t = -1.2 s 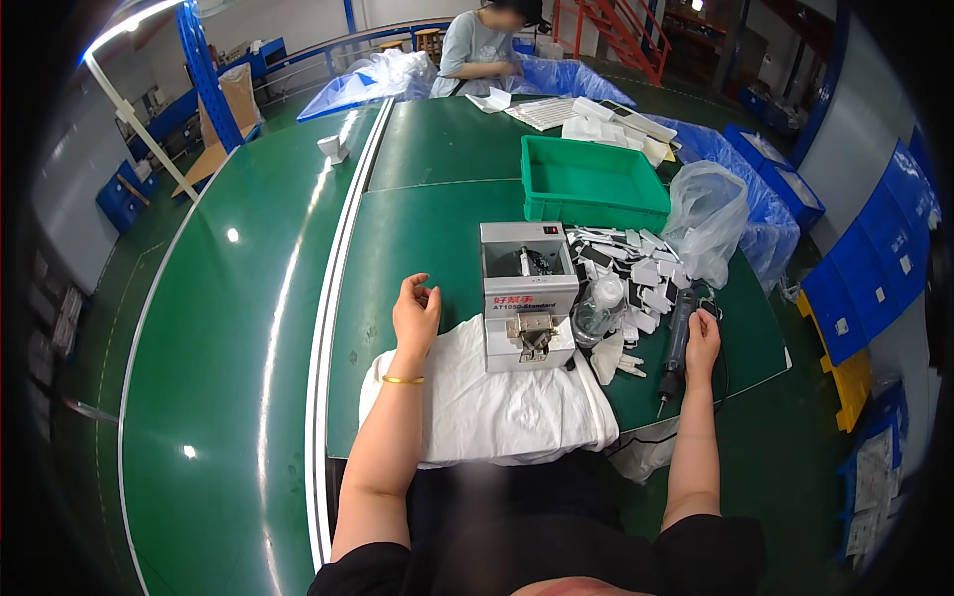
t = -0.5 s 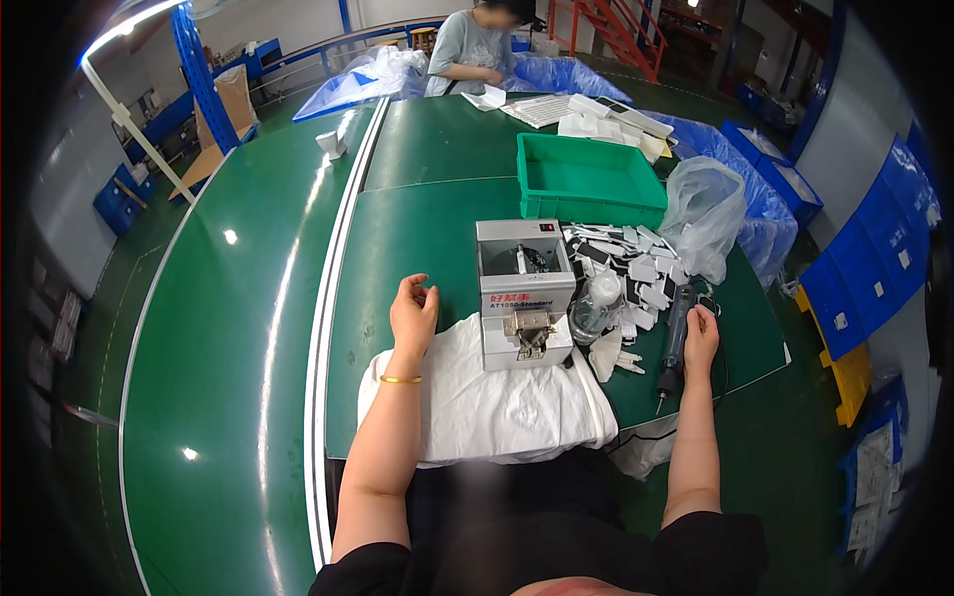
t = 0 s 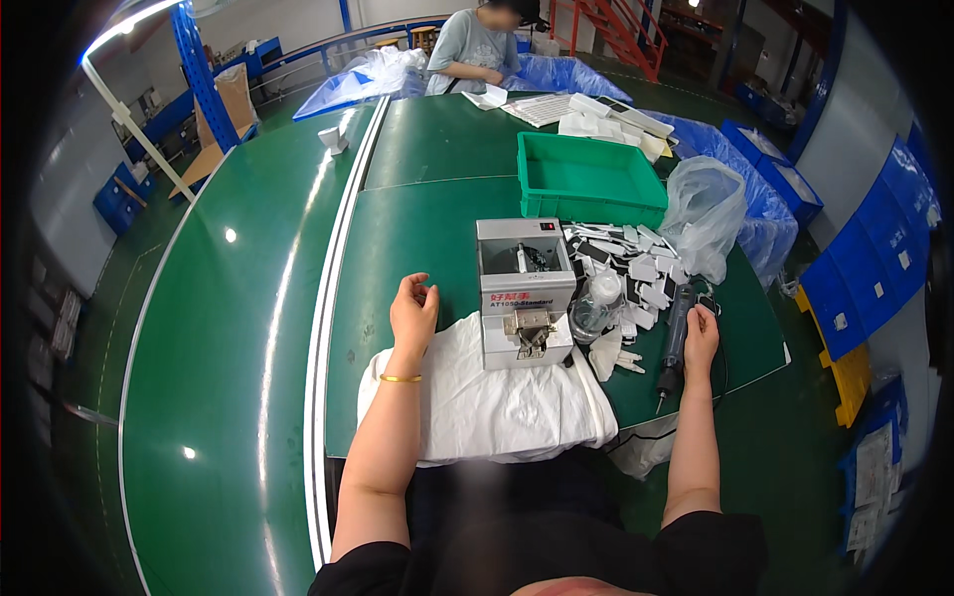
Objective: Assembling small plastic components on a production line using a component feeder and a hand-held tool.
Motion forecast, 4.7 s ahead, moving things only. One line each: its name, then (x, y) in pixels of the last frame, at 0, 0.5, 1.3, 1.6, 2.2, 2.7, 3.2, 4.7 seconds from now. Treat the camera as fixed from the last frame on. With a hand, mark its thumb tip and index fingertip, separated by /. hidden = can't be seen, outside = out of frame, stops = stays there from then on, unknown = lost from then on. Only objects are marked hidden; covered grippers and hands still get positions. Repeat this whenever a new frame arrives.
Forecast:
left hand: (433, 287)/(424, 278) (434, 288)/(428, 281) (435, 287)/(428, 281) (435, 286)/(432, 288) (430, 279)/(430, 297) (429, 277)/(427, 298) (438, 271)/(441, 288) (444, 282)/(437, 301)

